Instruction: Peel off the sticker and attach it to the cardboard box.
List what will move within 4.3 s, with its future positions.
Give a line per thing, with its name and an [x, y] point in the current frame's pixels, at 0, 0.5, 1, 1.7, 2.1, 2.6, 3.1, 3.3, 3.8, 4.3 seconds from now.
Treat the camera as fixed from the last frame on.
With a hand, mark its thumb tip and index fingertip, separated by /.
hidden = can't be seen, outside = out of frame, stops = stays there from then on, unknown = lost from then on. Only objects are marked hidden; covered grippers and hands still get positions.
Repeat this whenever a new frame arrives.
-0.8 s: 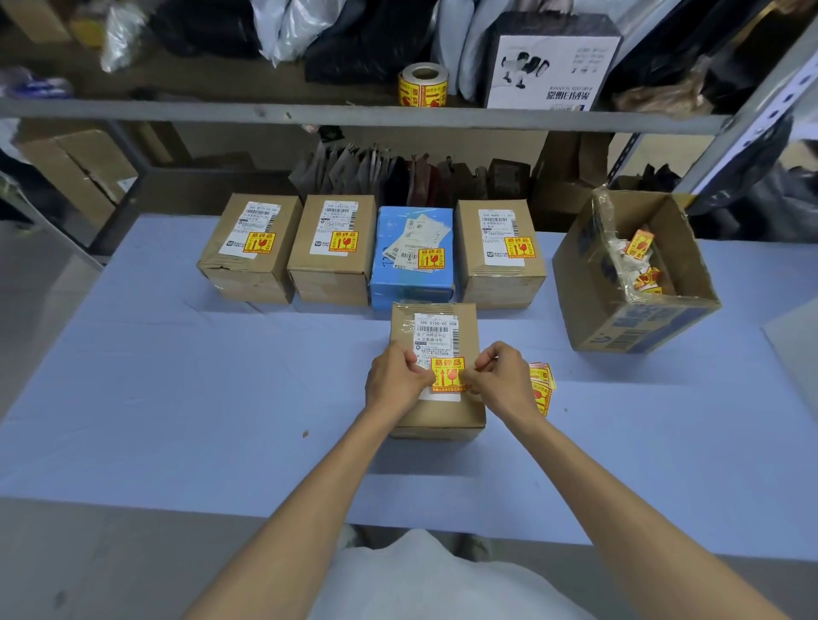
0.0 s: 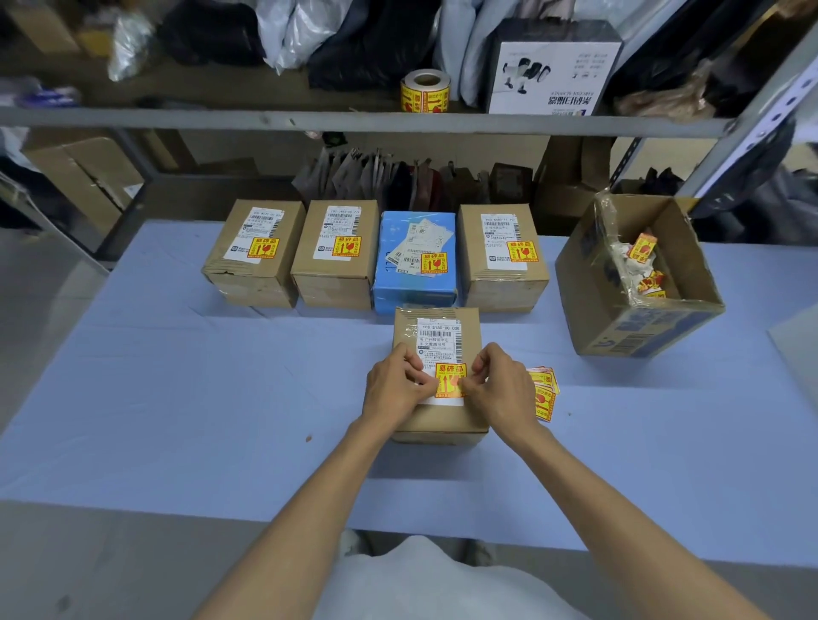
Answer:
small white sticker backing paper: hidden hidden hidden hidden hidden hidden hidden hidden [413, 339] [426, 315]
left hand: [430, 380]/[416, 371] [439, 382]/[418, 370] [437, 380]/[430, 360] [439, 360]/[386, 346] [439, 365]/[400, 338] [443, 393]/[405, 341] [434, 376]/[406, 340] [439, 358]/[404, 338] [412, 327]/[410, 322] [430, 306]/[449, 327]
right hand: [465, 377]/[477, 370] [461, 381]/[485, 372] [463, 383]/[462, 363] [460, 356]/[485, 344] [454, 364]/[478, 339] [449, 386]/[478, 343] [476, 372]/[477, 346] [455, 363]/[477, 350] [447, 342]/[449, 321] [432, 320]/[428, 311]

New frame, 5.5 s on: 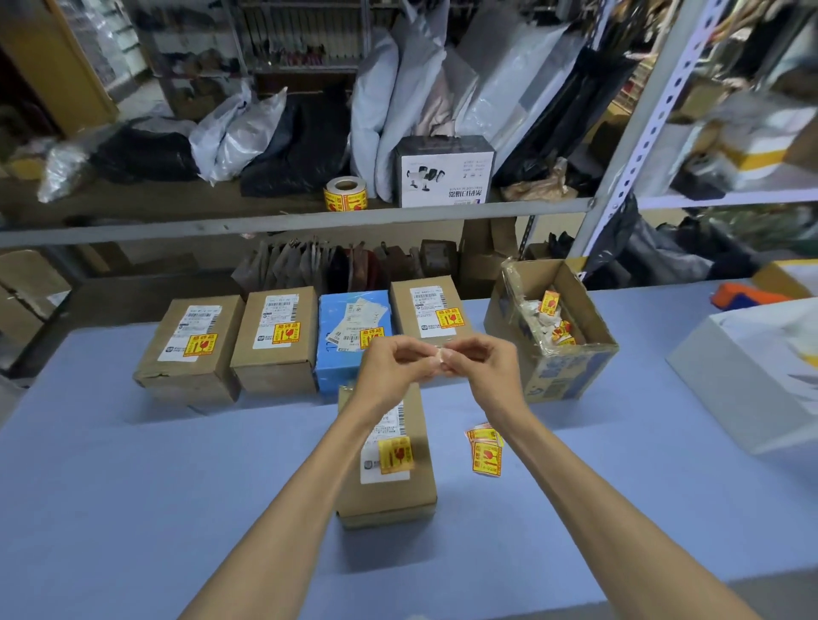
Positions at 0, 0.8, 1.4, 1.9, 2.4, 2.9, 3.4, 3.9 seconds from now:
brown cardboard box with shipping label: [385, 450] [385, 450] [385, 450] [385, 450] [385, 450] [385, 449] [194, 489] [26, 417]
yellow and red fragile sticker: [395, 454] [395, 454] [395, 454] [395, 454] [395, 454] [394, 456] [197, 496] [20, 420]
small white sticker backing paper: [442, 357] [558, 317] [571, 307] [555, 299] hidden hidden hidden hidden
left hand: [439, 360]/[439, 352] [560, 323]/[555, 319] [567, 308]/[565, 300] [548, 298]/[538, 292] [374, 393]/[369, 375] [350, 460]/[338, 413] [151, 513]/[134, 464] outside
right hand: [444, 352]/[446, 348] [559, 321]/[562, 314] [580, 306]/[578, 302] [570, 288]/[564, 283] [428, 390]/[428, 382] [391, 452]/[424, 407] [196, 508]/[230, 440] [10, 441]/[52, 387]

